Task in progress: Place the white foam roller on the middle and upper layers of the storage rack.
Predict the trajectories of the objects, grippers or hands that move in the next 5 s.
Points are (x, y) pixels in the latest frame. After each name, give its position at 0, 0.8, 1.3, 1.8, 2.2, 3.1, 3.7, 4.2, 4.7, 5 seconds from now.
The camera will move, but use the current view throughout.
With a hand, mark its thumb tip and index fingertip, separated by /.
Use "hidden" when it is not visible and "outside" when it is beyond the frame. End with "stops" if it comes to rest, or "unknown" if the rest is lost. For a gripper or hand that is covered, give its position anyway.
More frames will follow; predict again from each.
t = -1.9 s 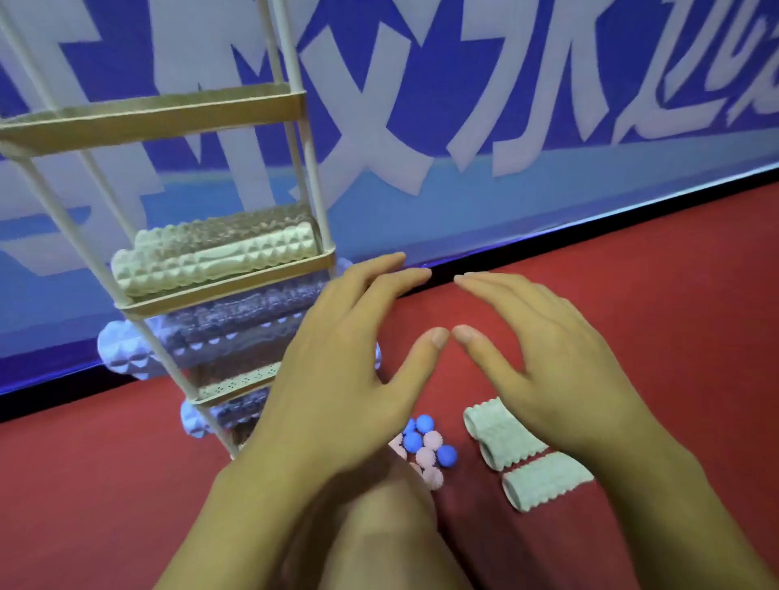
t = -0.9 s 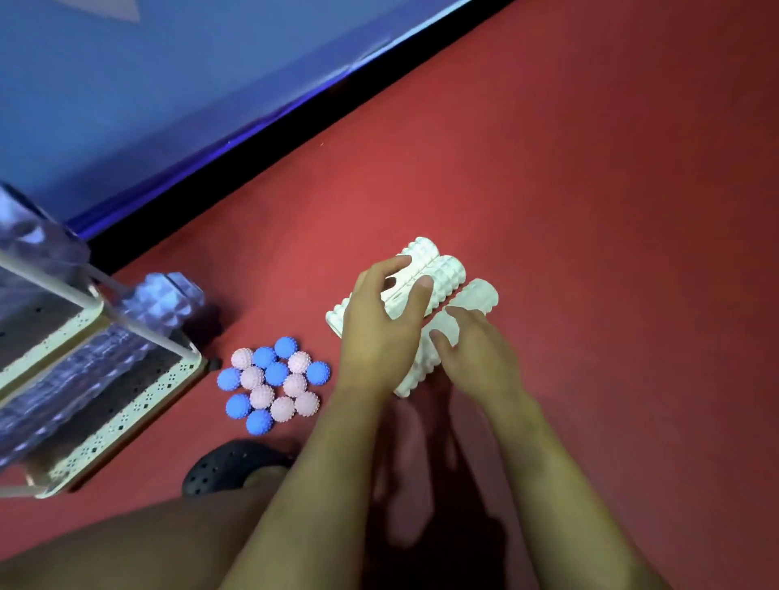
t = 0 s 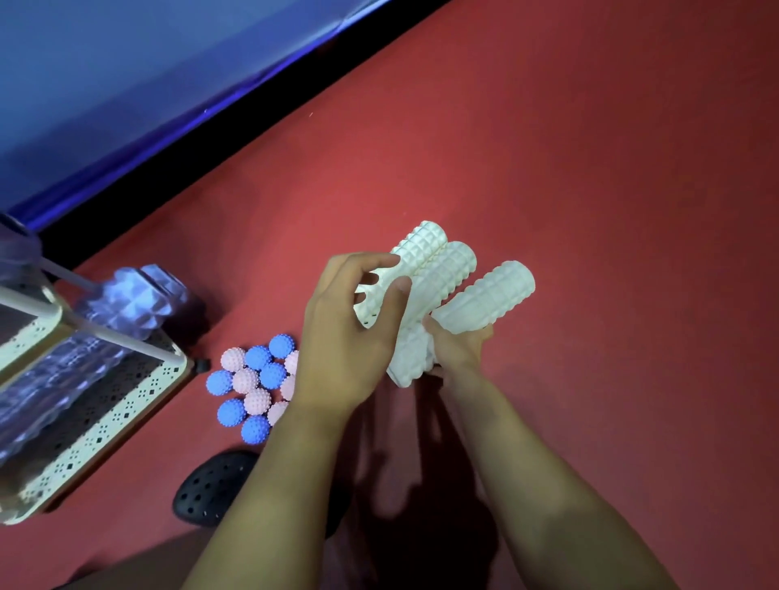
white foam roller: (469, 314) hidden hidden hidden hidden outside outside outside outside outside

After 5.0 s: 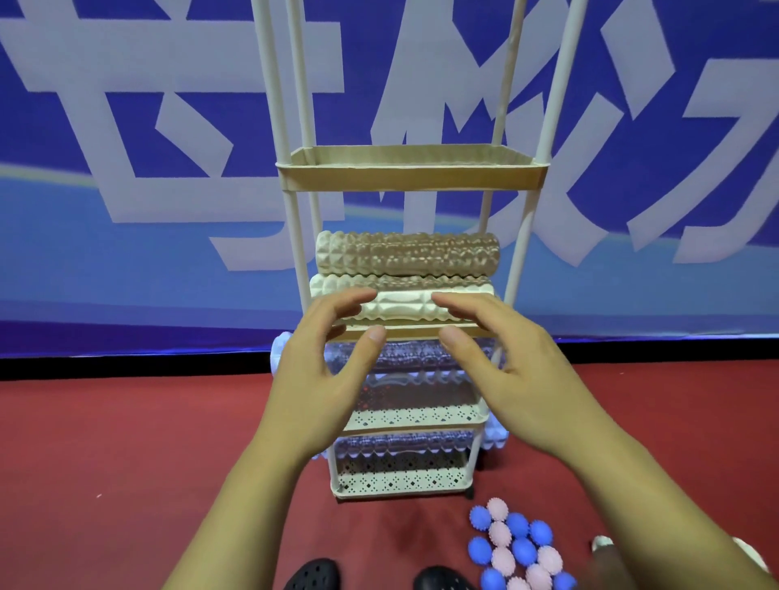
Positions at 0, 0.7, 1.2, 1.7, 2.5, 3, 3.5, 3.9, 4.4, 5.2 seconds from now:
white foam roller: hidden hidden outside outside outside outside outside (559, 241) (418, 275) (408, 302)
left hand: (378, 331)/(379, 296) (509, 399)/(508, 354) outside outside (752, 485)/(751, 464) (766, 477)/(761, 449) (704, 345)/(678, 301) (398, 225)/(391, 212) (291, 269)/(303, 262) (280, 266)/(294, 268)
right hand: (448, 327)/(431, 299) (544, 395)/(528, 355) (730, 534)/(711, 501) (720, 563)/(721, 544) (649, 574)/outside (688, 500)/(664, 492) (672, 341)/(609, 338) (416, 265)/(397, 268) (436, 264)/(444, 283) (403, 337)/(427, 273)

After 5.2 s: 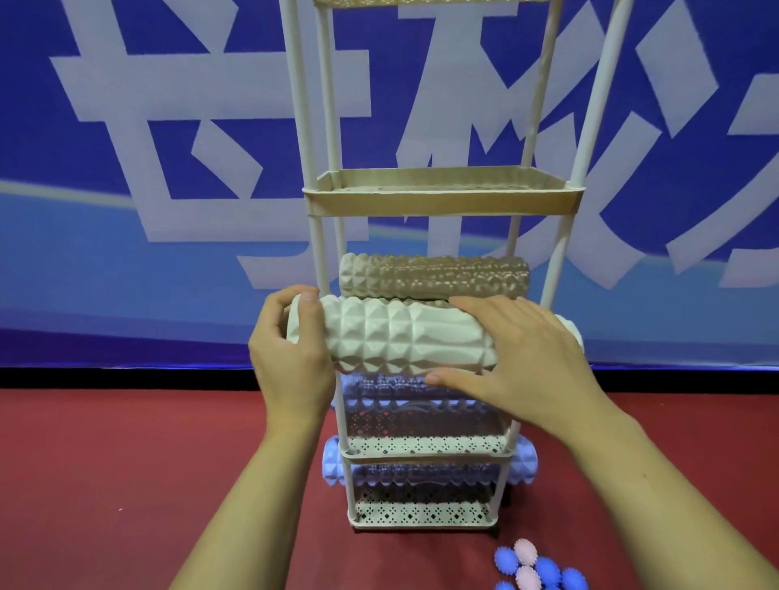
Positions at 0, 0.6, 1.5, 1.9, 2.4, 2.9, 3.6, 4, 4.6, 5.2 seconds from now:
white foam roller: (435, 337) (435, 340) (457, 148) (453, 137) (458, 141) (430, 173) (438, 169) stops
left hand: (303, 295)/(317, 296) (312, 294)/(323, 294) (310, 232)/(303, 212) (336, 151)/(331, 131) (393, 163)/(388, 153) (400, 199)/(393, 189) (415, 183)/(401, 153) (550, 310)/(533, 270) outside (768, 504)/(763, 482)
right hand: (428, 370)/(453, 301) (440, 373)/(464, 314) (448, 172)/(497, 121) (441, 154)/(485, 112) (431, 149)/(484, 117) (431, 179)/(454, 141) (457, 175)/(462, 150) (564, 322)/(556, 282) outside (731, 565)/(736, 543)

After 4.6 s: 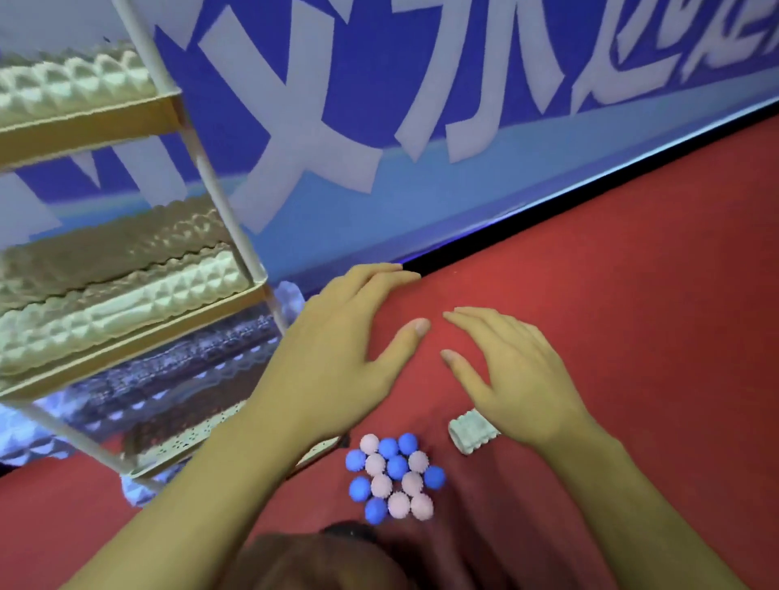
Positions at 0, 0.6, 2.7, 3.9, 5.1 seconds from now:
white foam roller: (477, 428) (477, 428) (209, 264) outside outside
left hand: (422, 320)/(420, 276) (455, 330)/(456, 314) (31, 309)/(53, 217) outside outside
right hand: (448, 351)/(447, 317) (477, 377)/(481, 358) (133, 363)/(165, 206) outside outside

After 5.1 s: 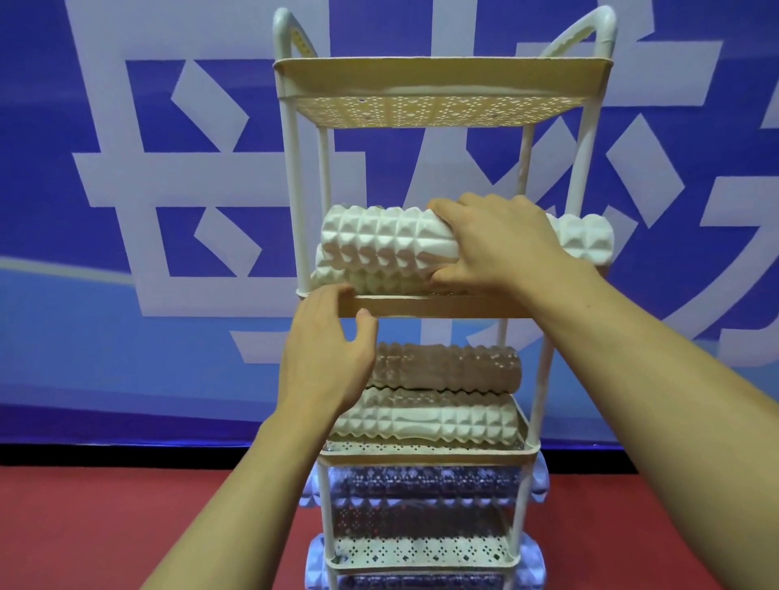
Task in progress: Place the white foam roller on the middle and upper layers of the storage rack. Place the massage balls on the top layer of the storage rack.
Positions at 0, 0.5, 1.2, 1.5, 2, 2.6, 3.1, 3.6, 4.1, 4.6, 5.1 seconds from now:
white foam roller: (465, 240) (455, 254) (432, 270) stops
left hand: (361, 307)/(356, 285) (368, 318)/(364, 288) (370, 323)/(362, 288) (371, 326)/(361, 289) (381, 352)/(379, 302) outside/(490, 585) outside outside outside outside outside
right hand: (422, 269)/(432, 213) (415, 289)/(432, 245) (413, 284)/(407, 240) (412, 269)/(409, 237) (438, 333)/(424, 291) outside outside outside outside outside outside

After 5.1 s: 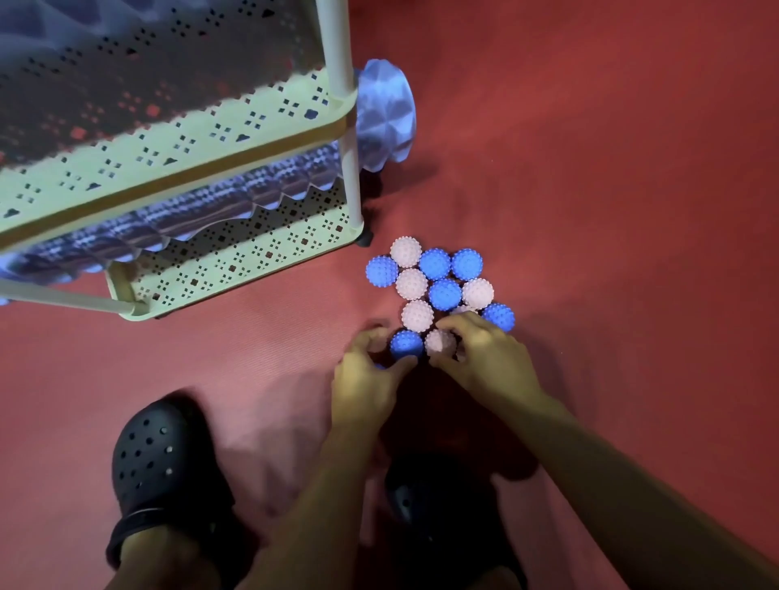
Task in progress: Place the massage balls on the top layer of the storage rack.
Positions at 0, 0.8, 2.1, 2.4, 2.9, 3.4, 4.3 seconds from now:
pair of blue spiky massage balls: (396, 353) (385, 350) (359, 338) (314, 287) hidden hidden hidden
pair of pink spiky massage balls: (430, 330) (432, 330) (414, 305) (403, 255) hidden hidden hidden
left hand: (414, 356)/(387, 330) (376, 326)/(392, 332) (341, 310)/(374, 306) (292, 253)/(311, 226) unknown
right hand: (431, 358)/(438, 326) (453, 333)/(426, 300) (432, 278)/(405, 260) (427, 197)/(398, 184) unknown

